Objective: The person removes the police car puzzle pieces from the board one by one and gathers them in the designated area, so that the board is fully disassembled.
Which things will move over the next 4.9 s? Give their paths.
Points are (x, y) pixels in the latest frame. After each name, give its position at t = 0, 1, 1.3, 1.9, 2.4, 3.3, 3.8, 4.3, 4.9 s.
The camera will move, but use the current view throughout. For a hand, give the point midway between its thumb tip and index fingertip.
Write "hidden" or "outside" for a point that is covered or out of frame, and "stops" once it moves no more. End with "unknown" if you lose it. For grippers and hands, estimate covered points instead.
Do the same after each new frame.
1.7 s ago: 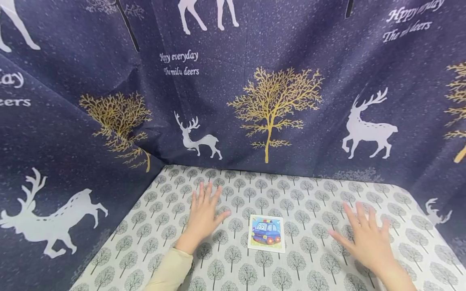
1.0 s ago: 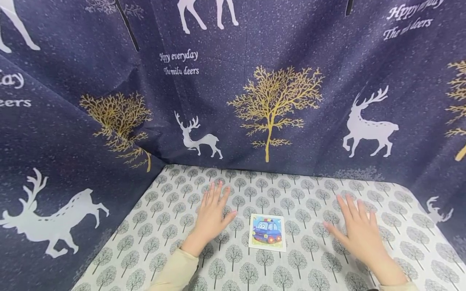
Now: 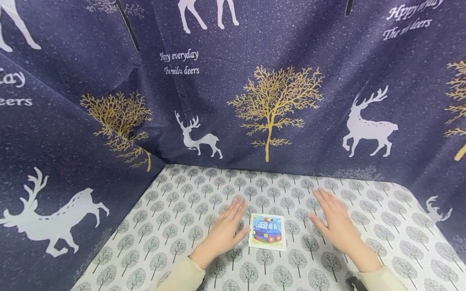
light blue corner puzzle piece: (258, 221) (258, 221) (258, 221) (258, 221) (258, 221) (258, 220) (258, 220) (258, 218) (272, 210)
left hand: (247, 217) (266, 245) (270, 252) (271, 256) unknown
right hand: (312, 203) (286, 200) (275, 203) (260, 212) (258, 218) (257, 220) (257, 218) (260, 216) (271, 206)

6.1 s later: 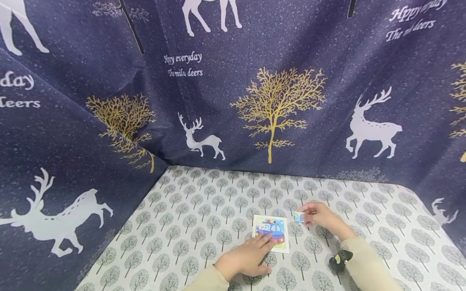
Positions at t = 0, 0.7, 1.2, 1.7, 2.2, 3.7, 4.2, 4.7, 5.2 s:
right hand: (300, 217) (302, 219) (301, 220) (300, 217) (284, 211) (265, 224) (266, 222) (267, 219) (268, 218)

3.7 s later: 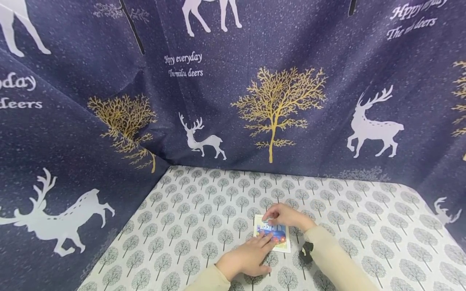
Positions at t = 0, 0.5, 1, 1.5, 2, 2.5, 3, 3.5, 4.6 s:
puzzle piece with siren lights: (271, 222) (271, 221) (270, 220) (270, 219) (275, 215) (298, 210) (312, 215) (317, 218) (318, 219)
right hand: (266, 223) (267, 221) (268, 219) (269, 218) (274, 211) (295, 204) (313, 213) (318, 218) (320, 220)

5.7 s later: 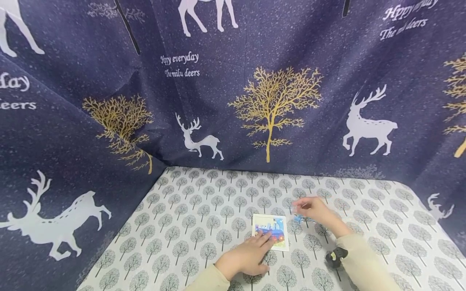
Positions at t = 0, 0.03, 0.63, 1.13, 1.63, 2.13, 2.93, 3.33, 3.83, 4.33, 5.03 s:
sky blue corner puzzle piece with cloud: (279, 223) (279, 223) (279, 223) (278, 222) (278, 221) (279, 220) (282, 218) (295, 214) (322, 211) (331, 217) (333, 220)
right hand: (294, 209) (292, 209) (275, 218) (274, 223) (275, 223) (277, 221) (280, 216) (292, 210) (321, 207) (331, 215) (335, 219)

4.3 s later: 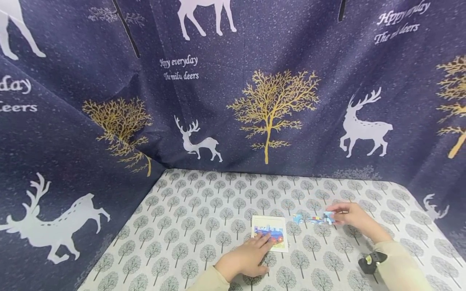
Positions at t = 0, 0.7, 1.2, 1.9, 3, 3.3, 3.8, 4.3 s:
right hand: (330, 215) (333, 219) (334, 219) (330, 213) (279, 209) (270, 216) (262, 224) (259, 229)

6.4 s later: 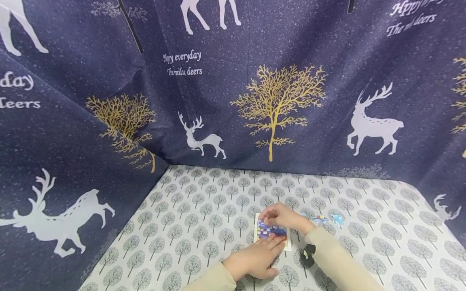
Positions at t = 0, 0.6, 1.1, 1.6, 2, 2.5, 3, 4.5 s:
puzzle piece with blue car front: (263, 226) (271, 217) (289, 212) (303, 222) (304, 229) (305, 230) (304, 230) hidden
right hand: (262, 224) (270, 214) (289, 210) (305, 221) (306, 229) (307, 232) (307, 231) (272, 227)

